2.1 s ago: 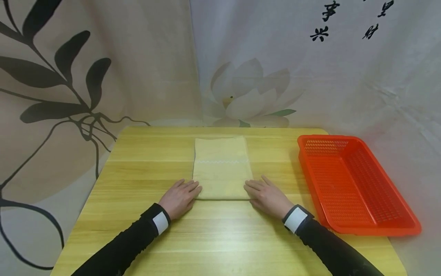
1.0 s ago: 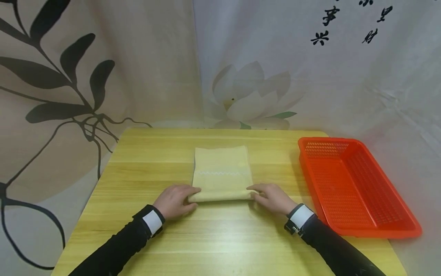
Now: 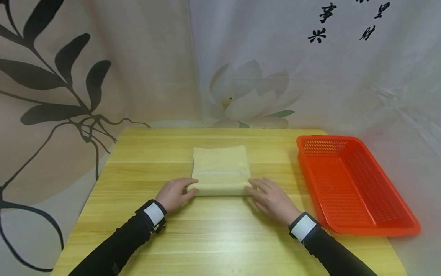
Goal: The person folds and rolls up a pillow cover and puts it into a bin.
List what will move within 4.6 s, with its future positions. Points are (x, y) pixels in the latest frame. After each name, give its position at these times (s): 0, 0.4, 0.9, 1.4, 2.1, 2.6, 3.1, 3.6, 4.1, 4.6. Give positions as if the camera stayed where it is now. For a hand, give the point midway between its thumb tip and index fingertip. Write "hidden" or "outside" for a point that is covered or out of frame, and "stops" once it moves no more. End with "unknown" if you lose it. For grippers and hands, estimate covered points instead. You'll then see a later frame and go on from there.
right hand: (247, 194) (245, 192) (244, 186) (240, 194) (236, 187) (237, 189) (237, 189) (240, 187) (241, 185) (242, 183)

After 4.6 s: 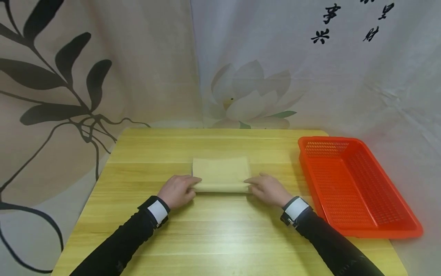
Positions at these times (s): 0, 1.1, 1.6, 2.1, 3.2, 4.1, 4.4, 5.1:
left hand: (194, 185) (196, 176) (196, 185) (200, 179) (198, 179) (195, 175) (198, 174) (198, 166)
right hand: (244, 184) (245, 192) (243, 185) (241, 180) (239, 178) (238, 175) (237, 171) (239, 178)

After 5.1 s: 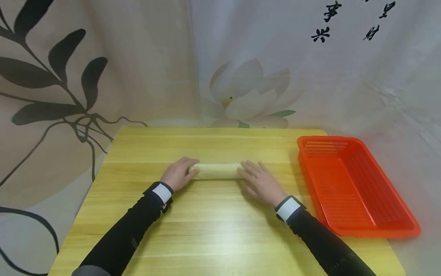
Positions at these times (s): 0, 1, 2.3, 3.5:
pale yellow pillow cover: (218, 171) (218, 171) (215, 170) (224, 163)
left hand: (196, 166) (197, 171) (196, 172) (180, 178)
right hand: (238, 178) (233, 168) (215, 172) (224, 165)

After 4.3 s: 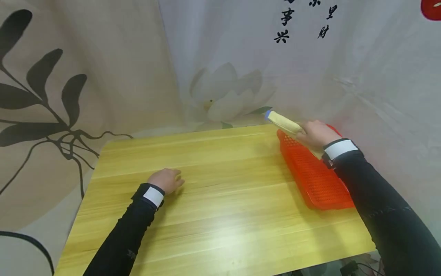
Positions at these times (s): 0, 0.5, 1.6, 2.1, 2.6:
pale yellow pillow cover: (298, 130) (315, 149) (304, 167) stops
right hand: (293, 135) (313, 154) (301, 172) (296, 165) (294, 165)

